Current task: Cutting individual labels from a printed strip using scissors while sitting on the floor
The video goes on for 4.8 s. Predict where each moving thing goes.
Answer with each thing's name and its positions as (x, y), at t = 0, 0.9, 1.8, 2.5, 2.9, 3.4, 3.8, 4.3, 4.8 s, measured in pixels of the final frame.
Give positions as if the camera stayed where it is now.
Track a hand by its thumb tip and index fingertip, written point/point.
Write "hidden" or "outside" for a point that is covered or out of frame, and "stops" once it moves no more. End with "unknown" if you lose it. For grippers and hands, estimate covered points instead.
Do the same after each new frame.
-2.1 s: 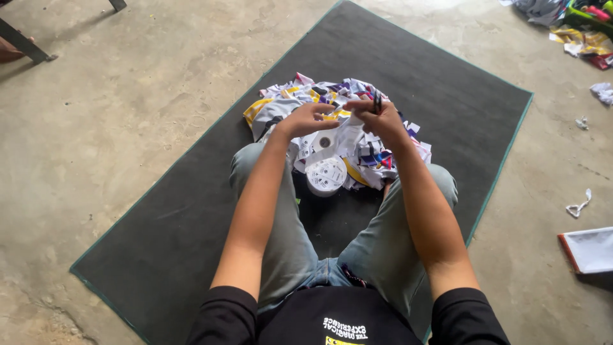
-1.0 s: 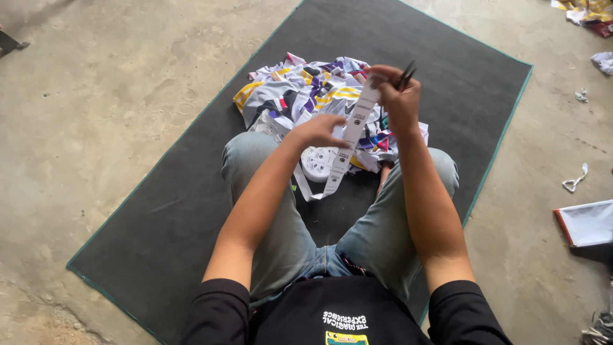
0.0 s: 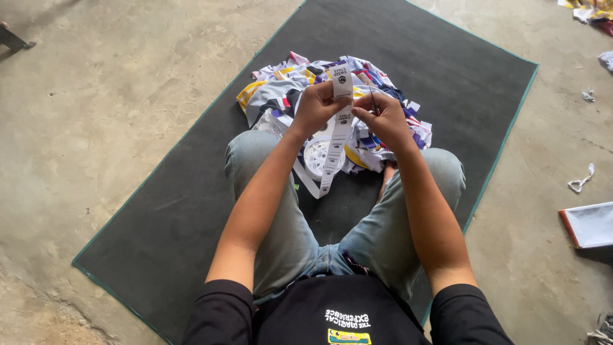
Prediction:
black and red thread snips: (374, 103) (378, 101) (367, 104) (360, 104) (358, 102) (358, 103) (360, 105) (361, 105) (381, 98)
right hand: (354, 109)/(354, 103) (357, 104)/(356, 104) (361, 103)/(367, 121) (365, 107)/(365, 112) (365, 107)/(364, 112) (365, 107)/(365, 115) (365, 106)/(365, 112) (365, 104)/(365, 113) (372, 92)/(374, 116)

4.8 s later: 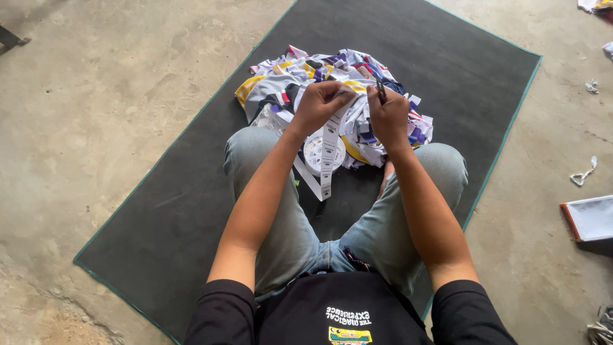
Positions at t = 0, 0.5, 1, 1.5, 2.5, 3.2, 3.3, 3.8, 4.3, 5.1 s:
black and red thread snips: (381, 92) (382, 88) (379, 87) (366, 90) (354, 97) (354, 96) (354, 96) (353, 96) (373, 94) (370, 89)
left hand: (351, 93)/(354, 94) (351, 96)/(353, 96) (353, 94)/(355, 98) (348, 97)/(351, 97) (345, 98)/(350, 95) (345, 97)/(350, 94) (344, 96)/(351, 93) (346, 96)/(351, 95) (345, 95)/(349, 93) (351, 98)/(355, 81)
right hand: (372, 86)/(374, 111) (361, 96)/(360, 97) (360, 100)/(359, 96) (370, 87)/(360, 91) (354, 98)/(353, 93) (354, 99)/(355, 93) (354, 99)/(355, 93) (355, 98)/(354, 92) (373, 84)/(361, 92) (360, 99)/(358, 101)

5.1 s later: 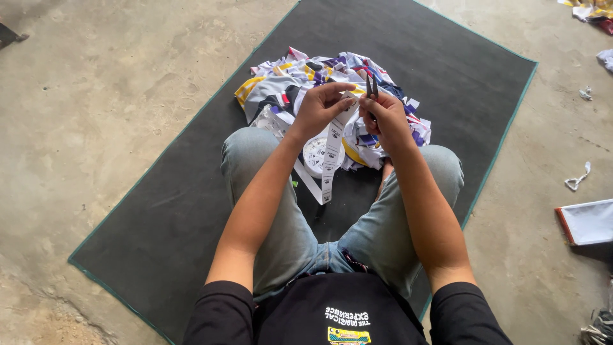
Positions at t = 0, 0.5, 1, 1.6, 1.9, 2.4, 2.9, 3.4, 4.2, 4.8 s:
black and red thread snips: (372, 91) (400, 82) (397, 81) (387, 86) (372, 109) (366, 112) (364, 117) stops
white printed label strip: (333, 145) (345, 139) (348, 142) (342, 147) stops
left hand: (352, 99)/(356, 82) (355, 118)/(356, 75) (356, 128)/(368, 112) (351, 122)/(359, 95) (348, 117)/(350, 81) (351, 119)/(355, 84) (354, 120)/(357, 87) stops
right hand: (362, 100)/(359, 102) (387, 88)/(384, 91) (386, 90)/(382, 92) (380, 90)/(370, 96) (365, 113)/(376, 118) (366, 115)/(371, 117) (363, 116)/(365, 119) stops

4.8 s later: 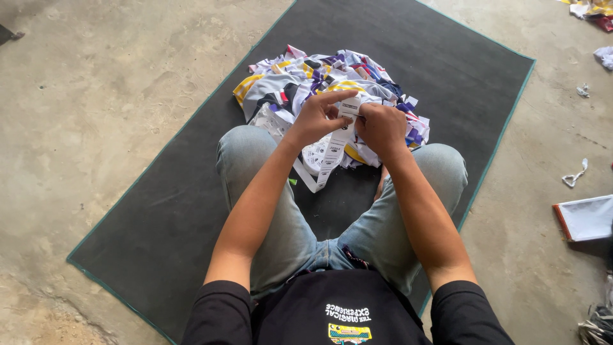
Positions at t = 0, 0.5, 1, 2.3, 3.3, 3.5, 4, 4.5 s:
black and red thread snips: (360, 117) (361, 118) (383, 96) (408, 89) (405, 87) (403, 88) (378, 107) (363, 121)
white printed label strip: (337, 142) (338, 142) (342, 137) (349, 138) (349, 139) (348, 139) (337, 134) (339, 143)
left hand: (354, 121)/(358, 89) (354, 120)/(359, 87) (354, 121)/(358, 79) (355, 131)/(365, 100) (353, 141)/(368, 110) (351, 139)/(369, 107) (345, 124)/(356, 83) (348, 132)/(359, 90)
right hand: (359, 116)/(362, 118) (362, 115)/(363, 118) (362, 101)/(360, 102) (380, 93)/(381, 91) (379, 94)/(380, 91) (376, 96)/(376, 91) (365, 110)/(372, 119) (361, 119)/(363, 123)

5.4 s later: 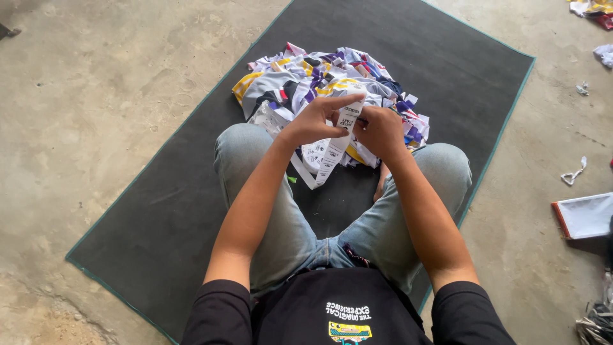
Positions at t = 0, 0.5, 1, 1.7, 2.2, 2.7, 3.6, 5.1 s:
black and red thread snips: (362, 122) (361, 123) (362, 122) (360, 122) (361, 122) (360, 122) (360, 122) (405, 92)
white printed label strip: (339, 142) (338, 142) (338, 142) (338, 142) (339, 142) (339, 142) (337, 146) (341, 158)
left hand: (349, 132)/(361, 91) (346, 132)/(361, 92) (349, 132)/(363, 91) (349, 132)/(364, 91) (349, 130)/(364, 91) (349, 131)/(363, 91) (349, 131)/(363, 91) (355, 143)/(370, 110)
right hand: (360, 122)/(362, 126) (359, 124)/(357, 123) (360, 123)/(358, 122) (359, 122)/(357, 123) (360, 122)/(359, 121) (359, 122)/(357, 121) (360, 122)/(358, 120) (377, 93)/(379, 80)

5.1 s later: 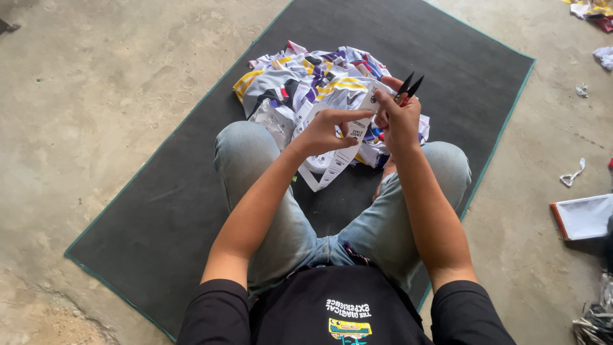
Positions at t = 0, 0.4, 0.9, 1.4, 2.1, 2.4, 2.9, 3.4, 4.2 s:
black and red thread snips: (407, 91) (419, 91) (405, 92) (400, 94) (375, 108) (386, 100) (386, 99) (388, 98) (392, 97)
white printed label strip: (343, 156) (329, 148) (329, 145) (332, 151) (325, 158) stops
single white cut label: (374, 99) (379, 97) (369, 101) (365, 108) (357, 105) (360, 103) stops
left hand: (357, 141)/(372, 109) (339, 112)/(346, 93) (332, 100)/(348, 92) (354, 104)/(362, 102) (355, 109)/(355, 105) (351, 94)/(353, 98) (357, 106)/(355, 102) (358, 108)/(358, 108) (358, 109)/(358, 109)
right hand: (379, 92)/(381, 79) (391, 89)/(391, 81) (380, 93)/(378, 88) (375, 96)/(374, 90) (357, 111)/(358, 103) (366, 108)/(364, 104) (367, 106)/(363, 105) (366, 104)/(364, 100) (370, 103)/(366, 100)

